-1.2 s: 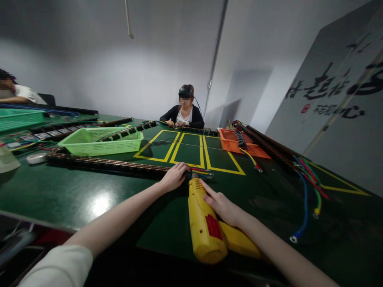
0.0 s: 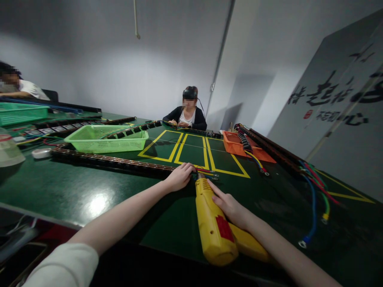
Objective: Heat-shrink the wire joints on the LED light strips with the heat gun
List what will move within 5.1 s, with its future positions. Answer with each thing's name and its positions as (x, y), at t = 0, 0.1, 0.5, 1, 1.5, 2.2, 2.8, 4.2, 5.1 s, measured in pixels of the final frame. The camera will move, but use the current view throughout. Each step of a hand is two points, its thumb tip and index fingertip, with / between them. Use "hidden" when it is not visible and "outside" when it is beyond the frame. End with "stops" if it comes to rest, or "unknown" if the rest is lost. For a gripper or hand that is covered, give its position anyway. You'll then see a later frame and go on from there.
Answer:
yellow heat gun: (212, 222) (215, 223) (230, 226) (213, 220) (216, 221) (227, 222) (214, 221) (215, 220) (218, 221)
right hand: (212, 195)/(208, 179) (214, 195)/(209, 180) (230, 196)/(224, 183) (212, 194)/(209, 179) (215, 194)/(211, 180) (226, 194)/(220, 181) (215, 194)/(210, 180) stops

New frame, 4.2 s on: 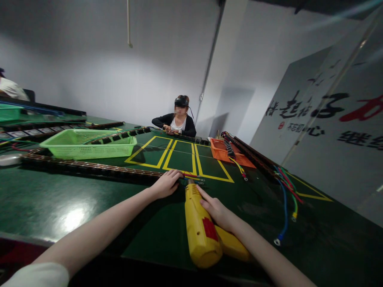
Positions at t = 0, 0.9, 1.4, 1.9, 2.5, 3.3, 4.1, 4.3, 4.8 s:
yellow heat gun: (200, 225) (202, 225) (196, 224) (204, 223) (199, 219) (206, 223) (197, 221) (197, 221) (207, 220)
left hand: (178, 184)/(183, 180) (176, 185)/(184, 180) (176, 185)/(184, 179) (179, 182)/(183, 180) (185, 177)/(186, 176) stops
right hand: (200, 199)/(196, 185) (202, 199)/(199, 185) (197, 198)/(194, 184) (205, 199)/(202, 184) (200, 195)/(198, 180) (207, 198)/(204, 184) (198, 197)/(196, 182) (199, 197)/(197, 182) (209, 195)/(205, 183)

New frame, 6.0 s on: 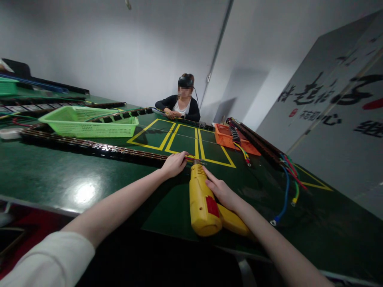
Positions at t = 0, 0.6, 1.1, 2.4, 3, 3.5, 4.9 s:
yellow heat gun: (203, 201) (208, 200) (198, 201) (211, 199) (202, 201) (198, 199) (205, 197)

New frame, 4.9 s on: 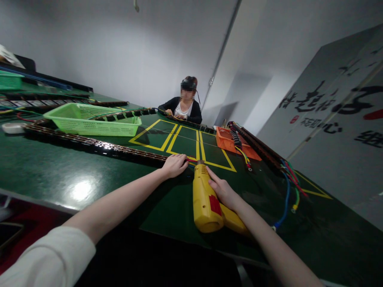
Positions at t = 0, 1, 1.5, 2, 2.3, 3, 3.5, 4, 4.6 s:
yellow heat gun: (206, 199) (206, 201) (210, 199) (199, 203) (198, 202) (208, 200) (195, 202) (203, 198) (206, 198)
right hand: (208, 179)/(207, 165) (211, 180)/(209, 167) (214, 179)/(212, 166) (202, 181)/(200, 166) (202, 181)/(201, 166) (212, 179)/(210, 166) (199, 181)/(198, 165) (208, 178)/(205, 165) (210, 177)/(208, 165)

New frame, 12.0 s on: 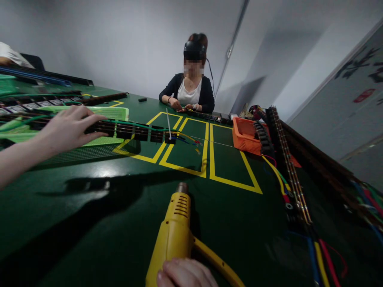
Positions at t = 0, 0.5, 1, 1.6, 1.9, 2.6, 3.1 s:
yellow heat gun: hidden hidden (171, 258) (158, 255) (169, 271) (179, 275) (154, 261)
short black LED strip with green wire: (111, 128) (121, 166) (118, 168) (118, 166) (117, 167) (113, 170) (113, 169)
left hand: (107, 133)/(106, 117) (112, 170)/(121, 159) (151, 179)/(164, 173) (170, 177)/(175, 174) (168, 179)/(173, 176) (168, 179)/(174, 176) (172, 177)/(171, 174)

